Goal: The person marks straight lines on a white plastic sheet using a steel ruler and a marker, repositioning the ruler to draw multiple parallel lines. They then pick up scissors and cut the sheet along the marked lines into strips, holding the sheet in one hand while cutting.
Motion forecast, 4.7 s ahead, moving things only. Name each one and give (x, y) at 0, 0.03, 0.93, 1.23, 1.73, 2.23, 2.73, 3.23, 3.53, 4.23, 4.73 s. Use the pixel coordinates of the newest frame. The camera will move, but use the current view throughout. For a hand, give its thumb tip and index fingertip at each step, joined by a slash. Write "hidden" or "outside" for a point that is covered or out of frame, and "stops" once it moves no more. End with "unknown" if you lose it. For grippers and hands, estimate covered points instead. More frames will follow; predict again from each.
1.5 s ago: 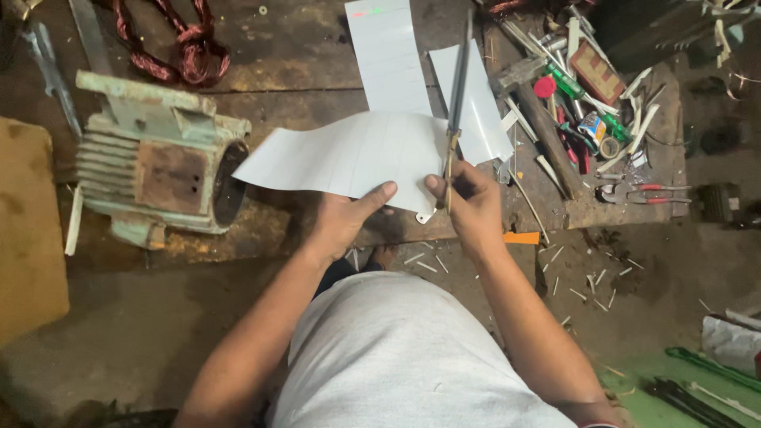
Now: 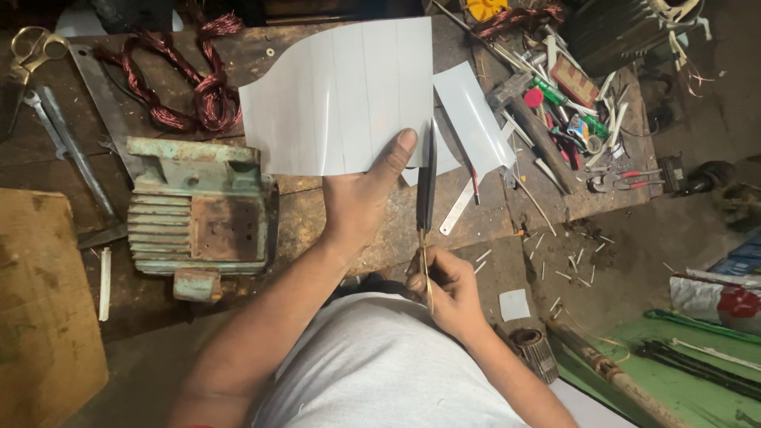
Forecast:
white plastic sheet with marked lines: (333, 105) (334, 104) (358, 135) (368, 128) (372, 137) (339, 87) (251, 96) (312, 108) (315, 106) (273, 142) (301, 133)
large scissors with dark blades and brass handles: (424, 220) (425, 220) (454, 199) (459, 199) (472, 187) (433, 219) (425, 218) (433, 209) (436, 207) (445, 202) (455, 192)
left hand: (409, 141)/(400, 121) (409, 142)/(401, 122) (439, 187)/(431, 177) (409, 169)/(415, 183) (423, 186)/(418, 181) (406, 136)/(398, 127) (408, 143)/(401, 133) (418, 157)/(412, 149) (381, 156)/(383, 178) (397, 169)/(390, 164) (405, 176)/(400, 171)
right hand: (410, 279)/(415, 278) (410, 279)/(415, 277) (427, 258)/(431, 263) (431, 255)/(432, 258) (440, 240)/(437, 244) (421, 280)/(415, 272) (407, 274)/(414, 277) (413, 270)/(421, 273) (415, 264)/(422, 270) (420, 260)/(429, 269) (425, 250)/(430, 259)

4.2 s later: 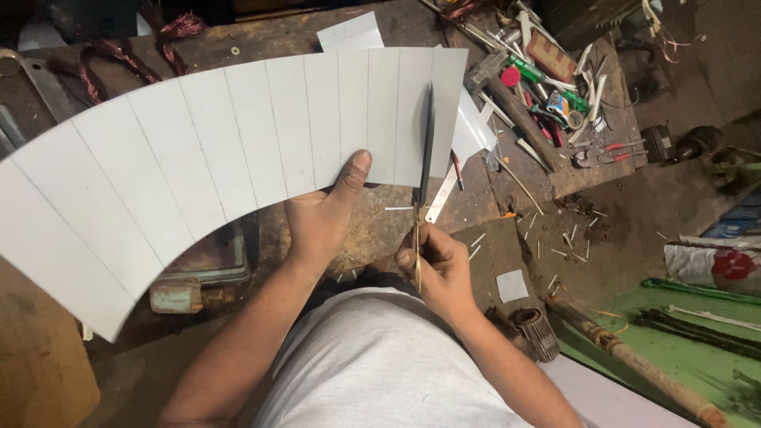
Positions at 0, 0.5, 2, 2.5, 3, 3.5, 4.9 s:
white plastic sheet with marked lines: (232, 143) (261, 131) (229, 116) (256, 125) (272, 131) (218, 108) (256, 113)
large scissors with dark blades and brass handles: (421, 190) (430, 179) (414, 191) (426, 181) (436, 176) (422, 194) (407, 192)
left hand: (364, 160)/(358, 156) (373, 167)/(370, 162) (381, 147)/(377, 142) (394, 163)/(388, 154) (401, 176)/(396, 171) (347, 143)/(350, 131) (384, 151)/(378, 136)
right hand: (399, 251)/(410, 259) (404, 240)/(410, 249) (402, 259)/(400, 254) (404, 249)/(404, 247) (407, 238)/(409, 240) (412, 258)/(399, 250) (393, 252)/(398, 256)

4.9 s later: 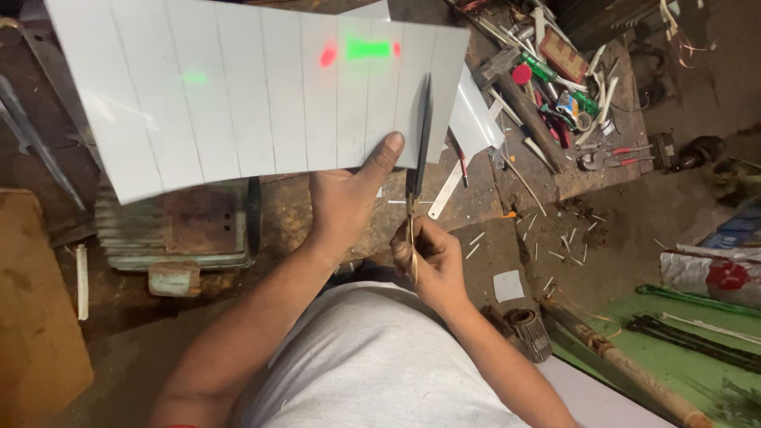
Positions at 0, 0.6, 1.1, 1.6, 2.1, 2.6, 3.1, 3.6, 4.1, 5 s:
white plastic sheet with marked lines: (268, 95) (291, 101) (329, 125) (304, 110) (281, 90) (293, 91) (306, 100) (324, 98) (310, 103) (290, 71)
large scissors with dark blades and brass handles: (415, 184) (433, 171) (442, 160) (447, 169) (405, 197) (412, 189) (425, 177) (434, 169) (431, 165) (402, 193)
left hand: (396, 141)/(390, 126) (385, 159)/(386, 175) (385, 162)/(380, 158) (385, 157)/(375, 147) (377, 125)/(367, 113) (386, 131)/(378, 128) (400, 151)/(390, 143) (375, 146)/(376, 159) (375, 148)/(363, 136) (366, 113)/(358, 99)
right hand: (398, 244)/(402, 249) (405, 232)/(407, 238) (417, 220)/(415, 228) (428, 225)/(414, 227) (393, 259)/(393, 256) (398, 252)/(398, 252) (404, 239)/(404, 240) (407, 228)/(410, 236) (410, 223)/(408, 232) (391, 254)/(394, 255)

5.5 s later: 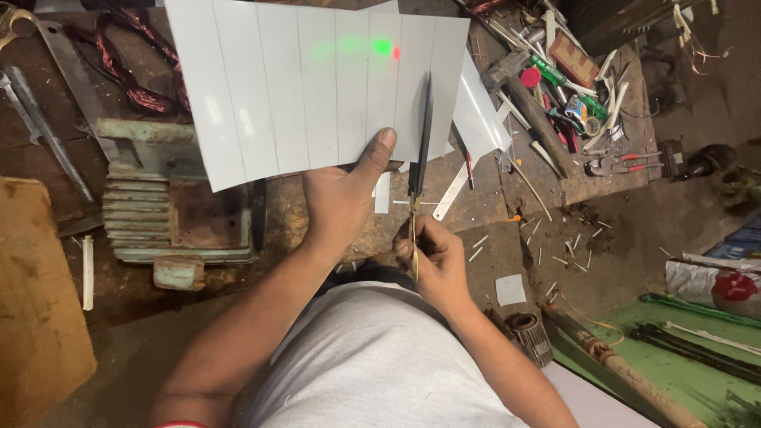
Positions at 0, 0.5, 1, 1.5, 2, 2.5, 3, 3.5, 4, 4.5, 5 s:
white plastic sheet with marked lines: (319, 88) (343, 102) (368, 110) (361, 67) (390, 86) (430, 107) (446, 125) (450, 126) (414, 102) (431, 100) (428, 103)
large scissors with dark blades and brass handles: (417, 181) (434, 170) (451, 152) (442, 181) (457, 178) (480, 167) (496, 157) (507, 140) (485, 186) (478, 190) (475, 188)
left hand: (388, 139)/(380, 129) (394, 152)/(390, 150) (395, 152)/(386, 138) (409, 101)/(392, 96) (442, 116)/(423, 112) (479, 138)/(461, 131) (492, 155)/(473, 151) (462, 166)/(442, 155) (446, 140)/(425, 128) (461, 138)/(436, 121) (462, 139)/(441, 124)
right hand: (398, 243)/(403, 246) (407, 232)/(410, 237) (426, 208)/(425, 218) (451, 238)/(437, 236) (467, 242)/(463, 241) (482, 232)/(482, 234) (491, 220)/(489, 224) (503, 205)/(489, 208) (507, 243)/(475, 236) (500, 255)/(474, 247) (488, 251)/(477, 247)

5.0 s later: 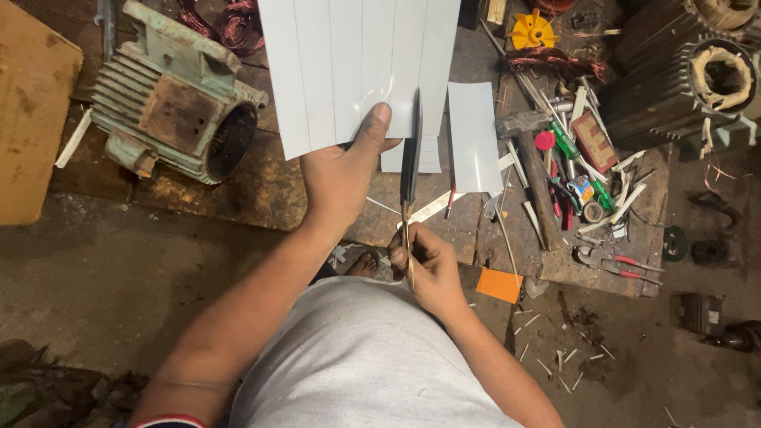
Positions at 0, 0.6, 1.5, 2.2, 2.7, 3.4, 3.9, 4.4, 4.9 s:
white plastic sheet with marked lines: (360, 65) (387, 102) (386, 108) (361, 62) (370, 74) (389, 87) (404, 108) (388, 107) (346, 28)
large scissors with dark blades and brass handles: (409, 190) (426, 180) (442, 156) (407, 198) (406, 196) (415, 182) (433, 173) (433, 156) (375, 177)
left hand: (382, 111)/(376, 98) (401, 146)/(392, 138) (386, 151)/(382, 143) (374, 104)/(371, 96) (380, 118)/(377, 108) (395, 137)/(389, 130) (405, 154)/(404, 146) (379, 138)/(375, 130) (341, 66)/(337, 60)
right hand: (393, 252)/(395, 254) (404, 242)/(404, 245) (415, 211)/(414, 222) (401, 265)/(389, 252) (388, 260)/(392, 260) (394, 244)/(400, 251) (405, 232)/(407, 237) (407, 212)/(405, 219) (354, 234)/(359, 238)

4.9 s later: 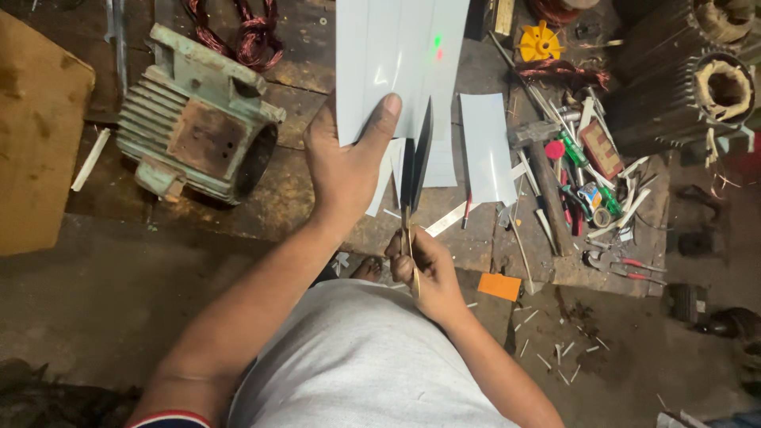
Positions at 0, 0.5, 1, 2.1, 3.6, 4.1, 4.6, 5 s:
white plastic sheet with marked lines: (398, 64) (374, 48) (382, 59) (381, 106) (387, 36) (391, 71) (399, 105) (394, 103)
large scissors with dark blades and brass handles: (410, 199) (389, 187) (390, 177) (408, 164) (375, 190) (379, 186) (392, 175) (396, 176)
left hand: (393, 101)/(386, 93) (367, 82)/(367, 75) (370, 94)/(373, 90) (371, 130)/(378, 137) (364, 57)/(369, 63) (358, 67)/(355, 87) (371, 94)/(368, 114) (362, 86)/(363, 103)
right hand: (394, 257)/(393, 258) (364, 246)/(371, 253) (354, 231)/(363, 241) (368, 209)/(370, 224) (337, 237)/(346, 251) (342, 235)/(351, 244) (351, 224)/(358, 231) (354, 225)/(360, 236)

